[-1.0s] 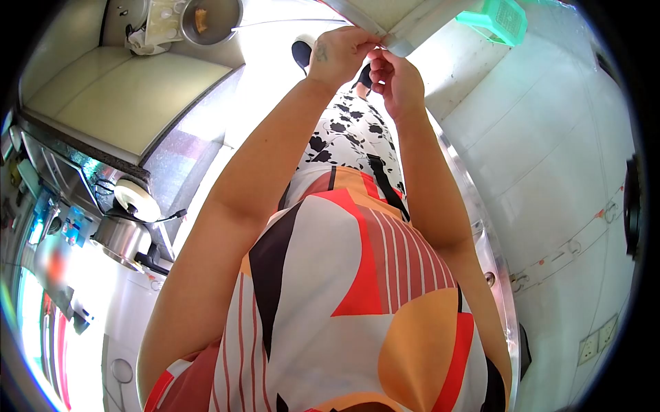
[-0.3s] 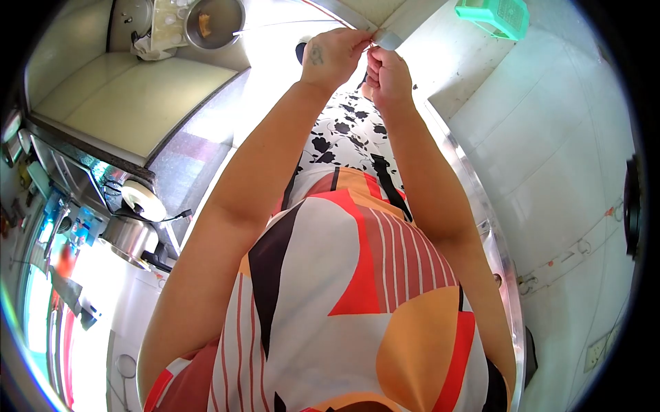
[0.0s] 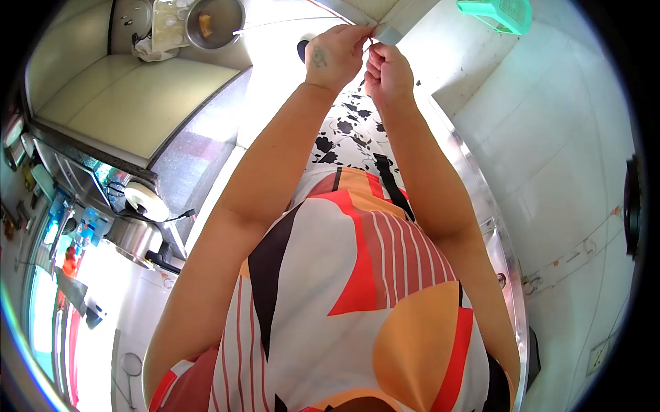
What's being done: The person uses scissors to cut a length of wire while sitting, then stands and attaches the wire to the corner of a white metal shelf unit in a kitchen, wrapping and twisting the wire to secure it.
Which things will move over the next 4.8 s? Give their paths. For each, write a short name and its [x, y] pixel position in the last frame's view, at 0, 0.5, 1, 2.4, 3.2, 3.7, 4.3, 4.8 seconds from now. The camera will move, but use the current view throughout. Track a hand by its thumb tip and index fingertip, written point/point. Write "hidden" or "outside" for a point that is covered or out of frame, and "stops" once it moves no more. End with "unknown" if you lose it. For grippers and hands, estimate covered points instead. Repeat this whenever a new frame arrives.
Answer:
thin reddish wire: [370, 40] [363, 34] [362, 37] [340, 24] [363, 43] [368, 45] [361, 38] hidden
left hand: [362, 40]/[366, 32] [360, 35]/[364, 38] [362, 36]/[362, 44] [301, 2]/[305, 3] [361, 35]/[360, 40] [360, 37]/[362, 39] [320, 39]/[324, 40] [254, 42]/[261, 38]
right hand: [378, 51]/[386, 60] [438, 30]/[425, 41] [407, 4]/[412, 35] [414, 5]/[404, 37] [370, 54]/[369, 58] [377, 51]/[373, 54] [364, 58]/[361, 60] [345, 82]/[346, 81]

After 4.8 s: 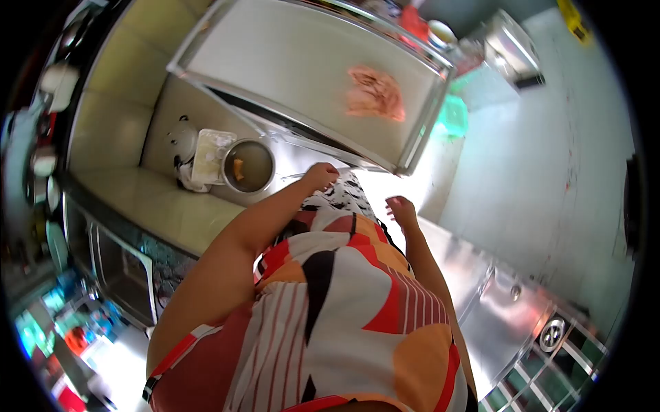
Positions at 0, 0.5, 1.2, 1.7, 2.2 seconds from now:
left hand: [338, 178]/[338, 176] [330, 243]/[329, 239] [308, 311]/[308, 308] [323, 348]/[325, 346] [318, 338]/[320, 337]
right hand: [388, 200]/[386, 200] [402, 223]/[401, 223] [356, 253]/[358, 251] [325, 265]/[327, 262] [349, 268]/[351, 266]

